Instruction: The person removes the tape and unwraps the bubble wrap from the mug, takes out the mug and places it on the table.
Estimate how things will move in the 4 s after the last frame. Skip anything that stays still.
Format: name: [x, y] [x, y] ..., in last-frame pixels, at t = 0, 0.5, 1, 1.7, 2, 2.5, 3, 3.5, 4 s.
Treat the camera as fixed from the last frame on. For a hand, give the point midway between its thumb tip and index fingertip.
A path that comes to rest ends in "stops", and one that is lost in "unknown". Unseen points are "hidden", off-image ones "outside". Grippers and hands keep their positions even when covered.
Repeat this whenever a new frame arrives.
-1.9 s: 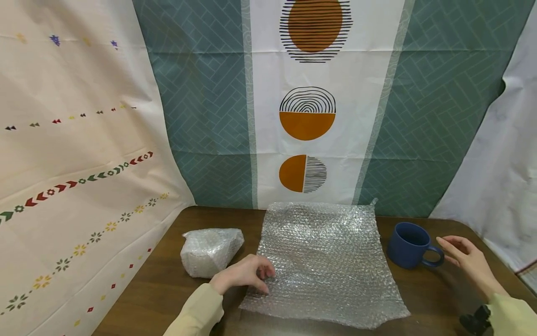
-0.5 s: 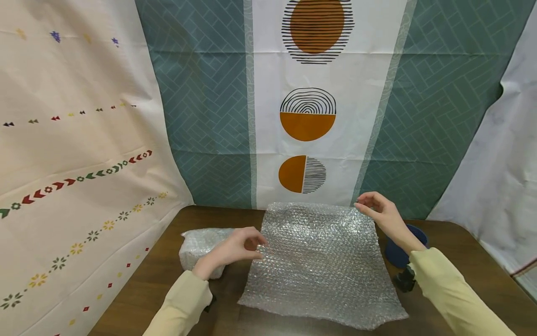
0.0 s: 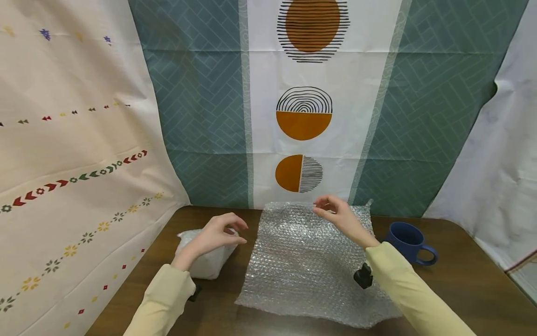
left hand: [244, 236] [213, 232] [190, 231] [184, 237] [184, 239] stops
right hand: [313, 208] [281, 219] [250, 232] [230, 235] stops

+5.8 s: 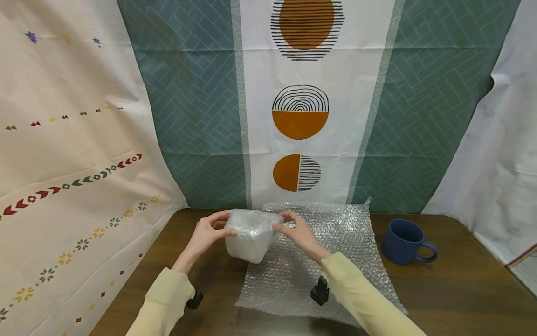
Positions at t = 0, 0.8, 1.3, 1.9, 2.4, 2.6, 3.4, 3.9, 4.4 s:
bubble-wrapped white mug: [251, 234] [274, 237] [287, 237] [301, 240] [310, 244] [312, 245] [315, 249] stops
left hand: [230, 222] [255, 222] [268, 224] [281, 226] [291, 230] [293, 231] [297, 236] stops
right hand: [273, 220] [297, 223] [311, 223] [325, 226] [335, 230] [337, 232] [339, 236] stops

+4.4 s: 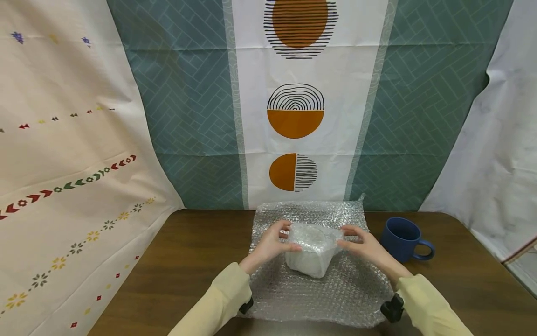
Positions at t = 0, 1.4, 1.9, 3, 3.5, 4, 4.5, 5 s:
left hand: [294, 236] [295, 237] [289, 237] [303, 259] [302, 257] [302, 258] [301, 262] [304, 263]
right hand: [338, 233] [326, 234] [327, 235] [324, 235] stops

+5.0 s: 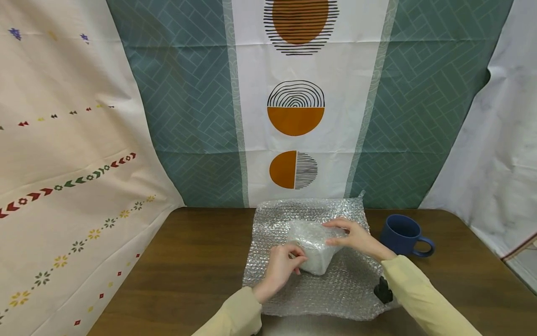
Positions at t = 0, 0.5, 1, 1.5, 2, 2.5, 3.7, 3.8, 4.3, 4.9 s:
left hand: [304, 260] [308, 264] [300, 259] [298, 258] [292, 244] [290, 235] [296, 236] stops
right hand: [323, 234] [323, 234] [322, 234] [323, 234] [323, 234] [323, 234] [321, 241] [321, 243] [320, 238] [324, 218]

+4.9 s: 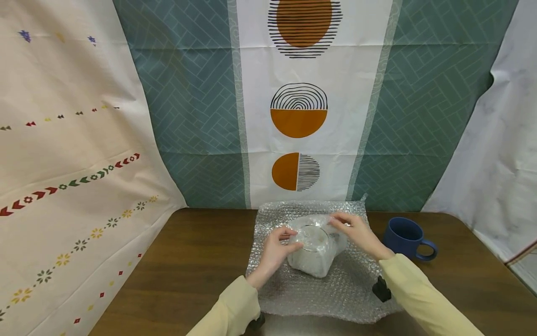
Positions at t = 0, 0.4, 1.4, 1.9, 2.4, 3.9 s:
right hand: [326, 220] [334, 213] [340, 214] [345, 212] [349, 211] [336, 231]

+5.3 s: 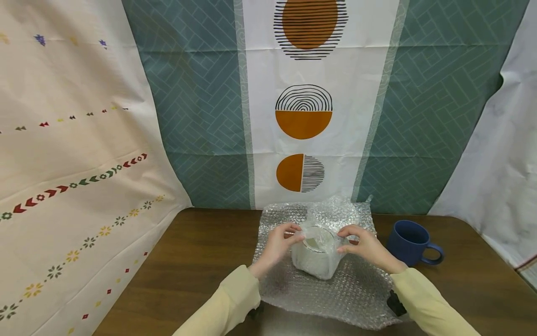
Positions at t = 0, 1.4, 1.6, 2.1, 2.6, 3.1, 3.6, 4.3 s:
left hand: [300, 234] [265, 227] [263, 230] [269, 224] [270, 233] [270, 234] [287, 228] [302, 230]

